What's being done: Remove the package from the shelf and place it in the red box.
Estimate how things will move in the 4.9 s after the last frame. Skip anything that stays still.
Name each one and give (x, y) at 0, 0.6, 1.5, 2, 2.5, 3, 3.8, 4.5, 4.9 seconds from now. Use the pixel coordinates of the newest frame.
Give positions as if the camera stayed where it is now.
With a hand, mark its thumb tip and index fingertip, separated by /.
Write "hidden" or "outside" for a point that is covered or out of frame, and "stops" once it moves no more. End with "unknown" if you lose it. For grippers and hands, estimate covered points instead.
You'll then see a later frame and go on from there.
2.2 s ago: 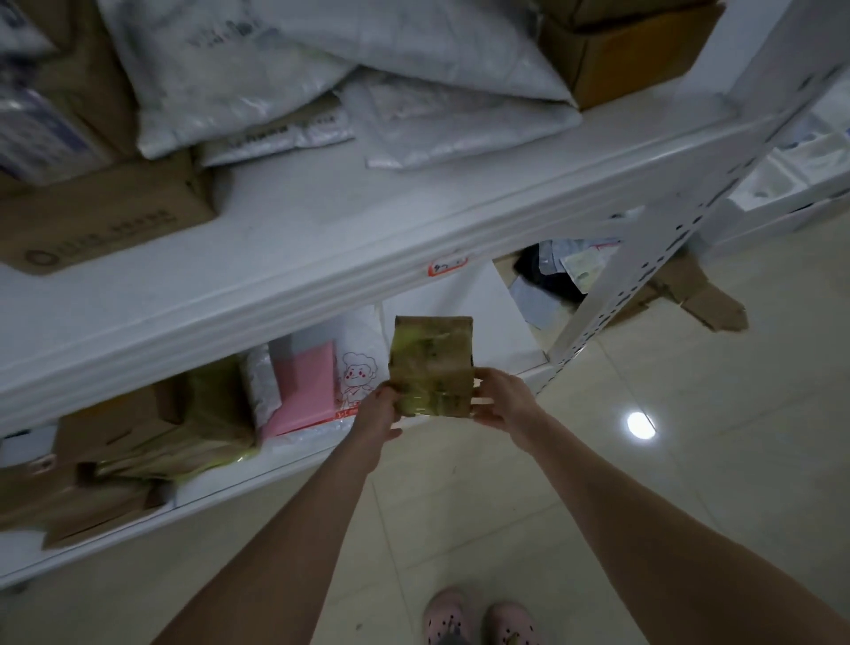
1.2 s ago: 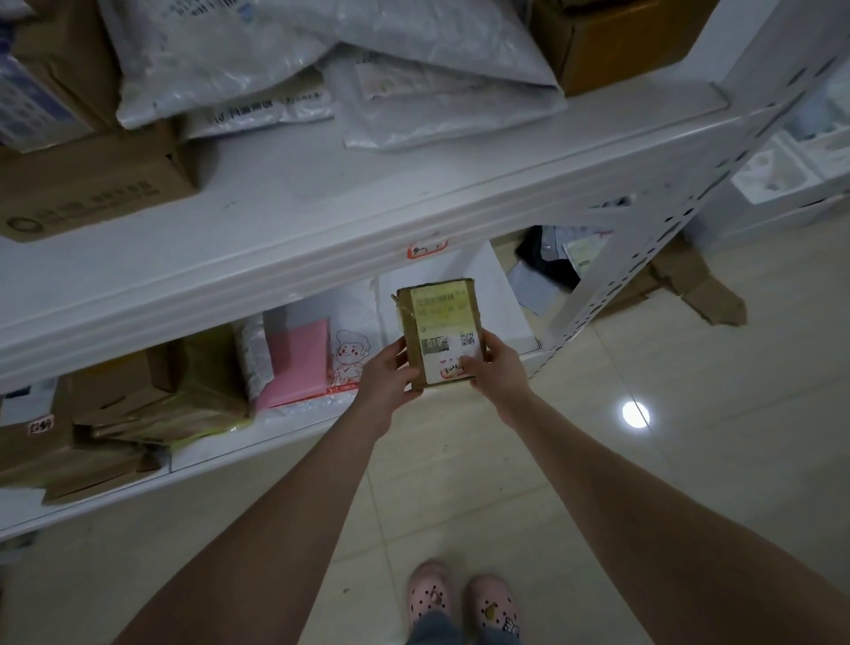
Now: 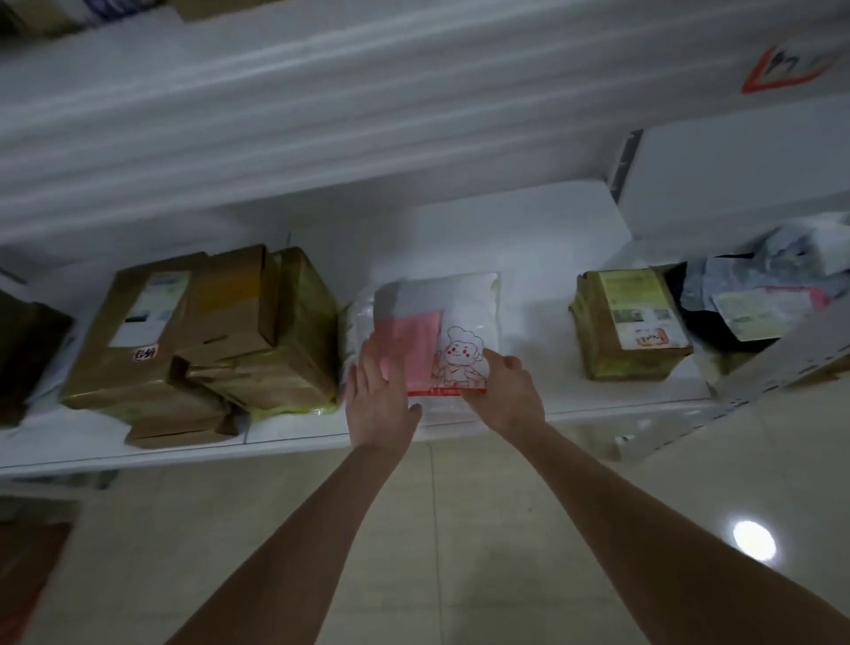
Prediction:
small white plastic pouch: (356, 332) (365, 332) (405, 323) (470, 355) (526, 360) (535, 376) (544, 435) stops
pink mailer envelope: (406, 350) (406, 350) (406, 350) (406, 350) (406, 350) (424, 369) (407, 338) (544, 348) (531, 361)
white mailer bag with red print: (449, 332) (449, 332) (449, 332) (449, 332) (449, 332) (449, 332) (449, 332) (434, 352) (430, 344)
left hand: (422, 413)/(393, 344) (437, 369)/(399, 314) (371, 308)/(375, 313) (458, 347)/(464, 324) (508, 358)/(510, 353) (426, 424)/(426, 341) (381, 325)/(381, 319) (449, 355)/(440, 322) (416, 364)/(412, 339)
right hand: (463, 386)/(484, 350) (450, 357)/(456, 322) (445, 310)/(466, 294) (495, 333)/(492, 303) (528, 341)/(512, 310) (499, 343)/(492, 323) (449, 335)/(462, 299) (515, 343)/(508, 342) (503, 317)/(501, 321)

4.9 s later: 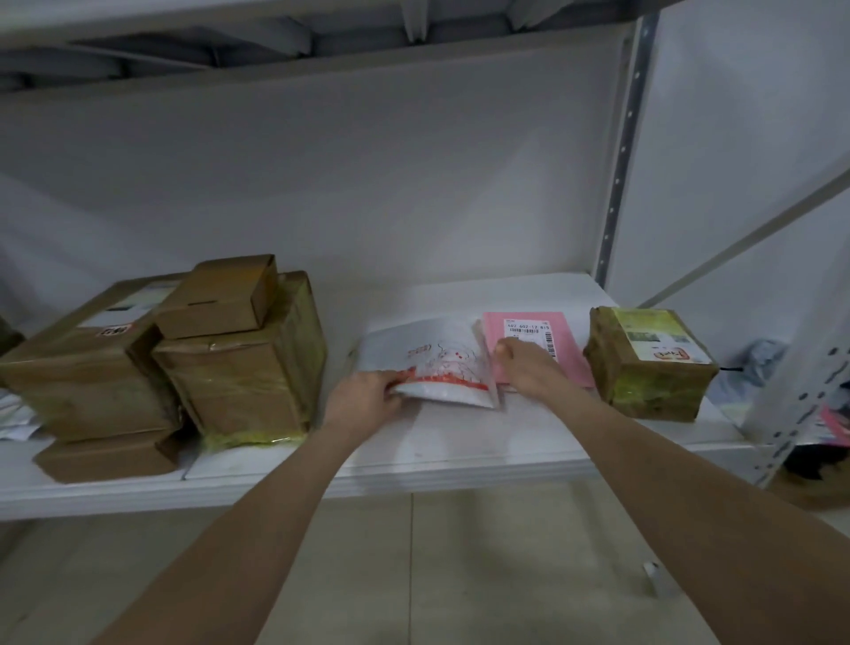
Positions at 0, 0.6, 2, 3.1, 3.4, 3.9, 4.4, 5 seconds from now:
white mailer bag with red print: (425, 363) (414, 312) (420, 386) stops
small brown box with handwritten label: (219, 295) (219, 295) (214, 300) (424, 290) (428, 311) (441, 308) (476, 346) (479, 348)
left hand: (407, 390)/(405, 367) (410, 350)/(410, 336) (236, 272)/(230, 232) (363, 279)/(378, 296) (401, 322)/(389, 285) (404, 336)/(383, 308) (451, 368)/(453, 357) (206, 313)/(193, 289)
right hand: (502, 345)/(500, 358) (446, 342)/(471, 333) (292, 281)/(317, 269) (452, 317)/(462, 280) (465, 307)/(460, 309) (467, 335)/(476, 301) (493, 368)/(473, 346) (247, 338)/(269, 307)

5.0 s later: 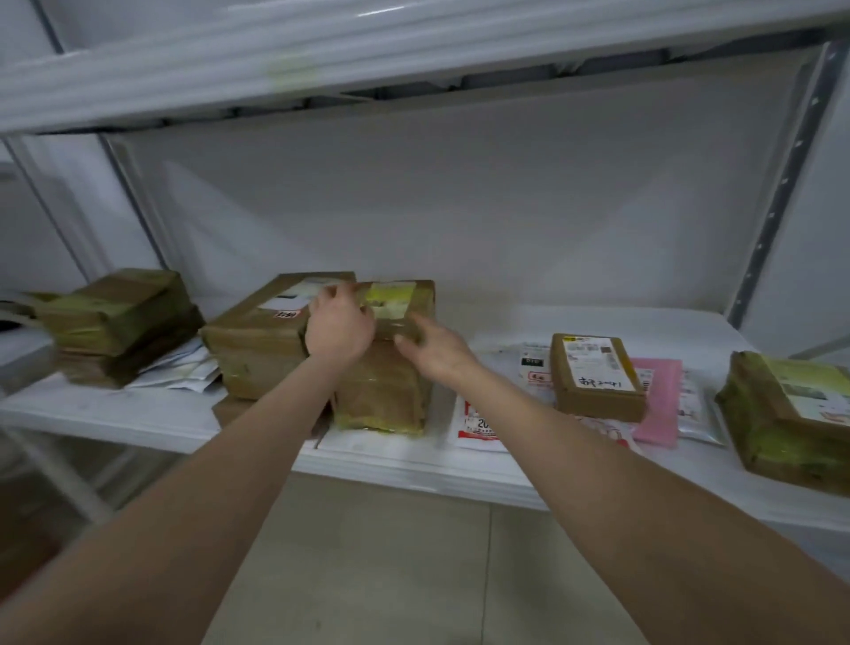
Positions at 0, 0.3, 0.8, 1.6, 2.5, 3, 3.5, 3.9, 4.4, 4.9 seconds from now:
taped box with yellow label: (385, 356) (394, 352) (408, 345) (338, 278) outside outside outside outside outside outside
left hand: (362, 309)/(351, 287) (360, 303)/(347, 304) (388, 300)/(371, 333) (279, 291)/(286, 287) outside unknown
right hand: (391, 334)/(407, 309) (426, 319)/(430, 325) (431, 323)/(446, 344) (362, 297)/(407, 310) outside outside outside outside outside outside

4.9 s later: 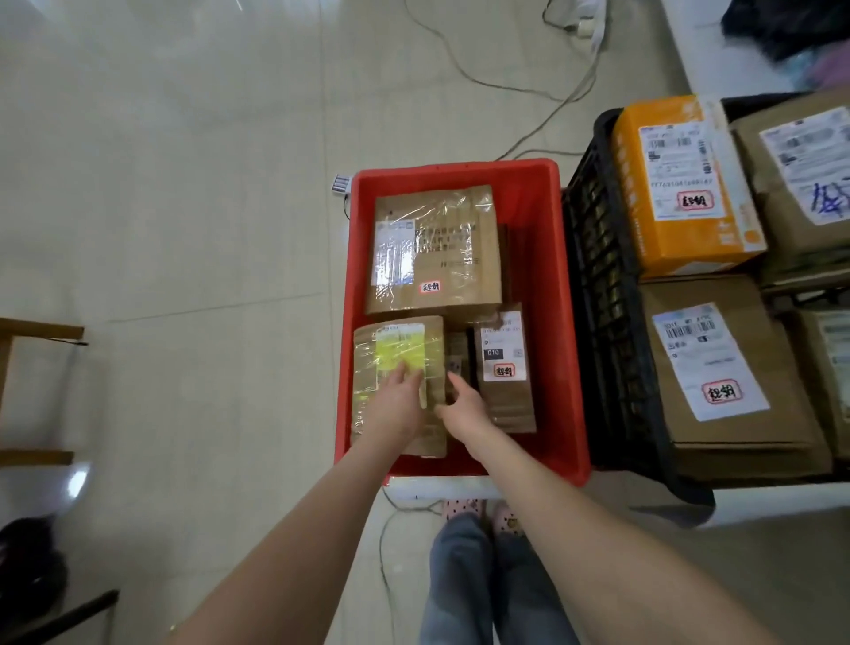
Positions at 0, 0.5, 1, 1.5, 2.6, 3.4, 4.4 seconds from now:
left hand: (411, 407)/(419, 361) (473, 406)/(481, 367) outside/(840, 584) outside outside outside unknown
right hand: (436, 405)/(449, 369) (524, 415)/(534, 374) outside outside outside outside unknown

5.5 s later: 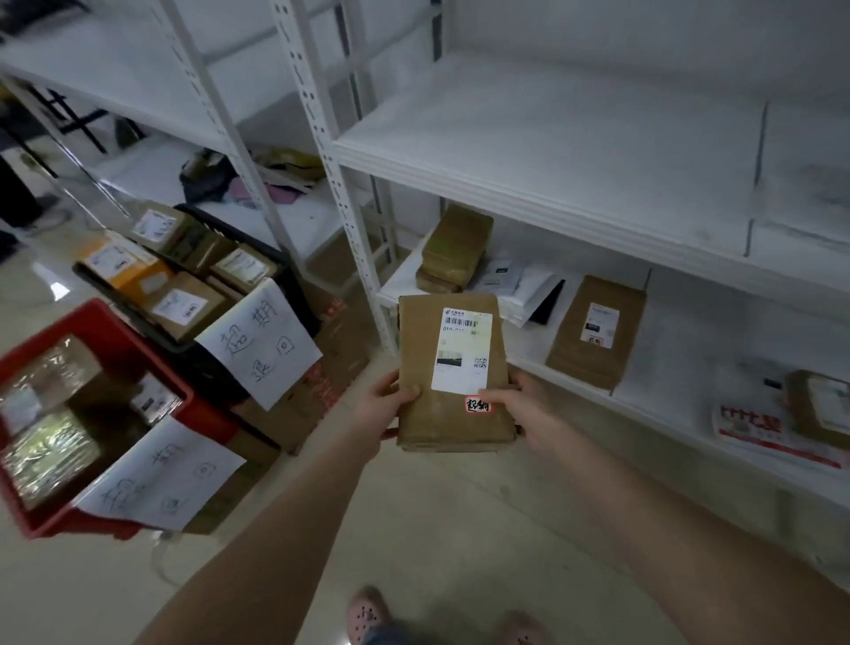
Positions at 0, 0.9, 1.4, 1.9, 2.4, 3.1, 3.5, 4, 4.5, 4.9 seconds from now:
large brown box with white label: (453, 371) (97, 384) (105, 387) (121, 398) stops
left hand: (419, 389)/(407, 369) (40, 419)/(38, 411) (53, 404)/(54, 409) (95, 423)/(77, 403) (108, 428)/(115, 405) (255, 360)/(275, 335) (428, 400)/(445, 367) (566, 402)/(572, 373) (591, 361)/(584, 340) (582, 355)/(558, 338)
right hand: (473, 395)/(489, 378) (103, 376)/(130, 359) (99, 363)/(120, 356) (131, 395)/(128, 369) (141, 405)/(129, 393) (290, 362)/(307, 339) (468, 410)/(496, 385) (608, 401)/(640, 374) (612, 385)/(642, 365) (602, 361)/(634, 365)

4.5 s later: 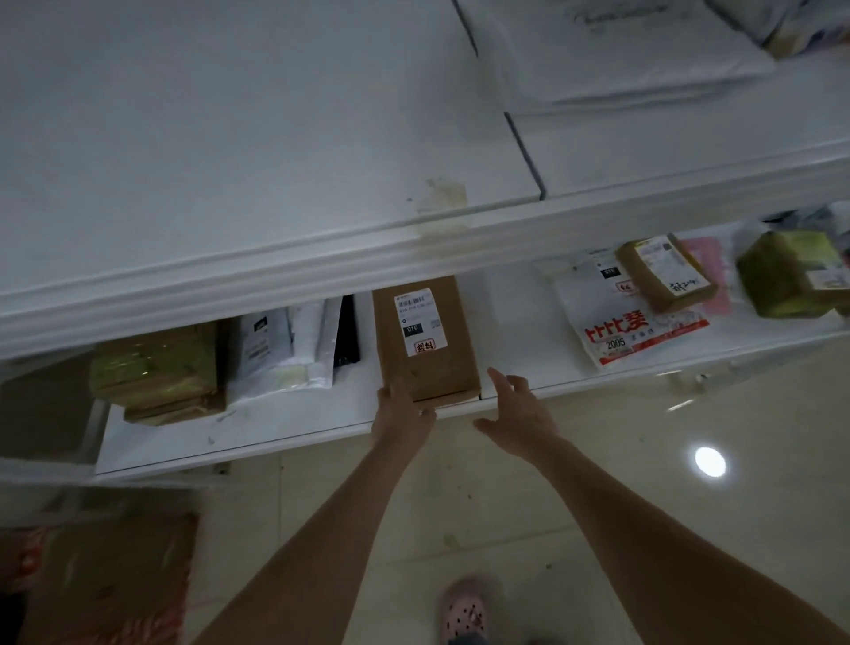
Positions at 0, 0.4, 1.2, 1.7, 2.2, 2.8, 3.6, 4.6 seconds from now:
long flat brown box: (425, 339) (423, 326) (476, 399) (476, 505) outside outside hidden outside
left hand: (430, 406)/(406, 375) (419, 382)/(381, 371) (441, 442)/(411, 422) (436, 593)/(395, 542) outside unknown
right hand: (474, 421)/(491, 364) (445, 378)/(481, 347) (539, 475)/(525, 429) (558, 559)/(533, 527) outside outside outside outside

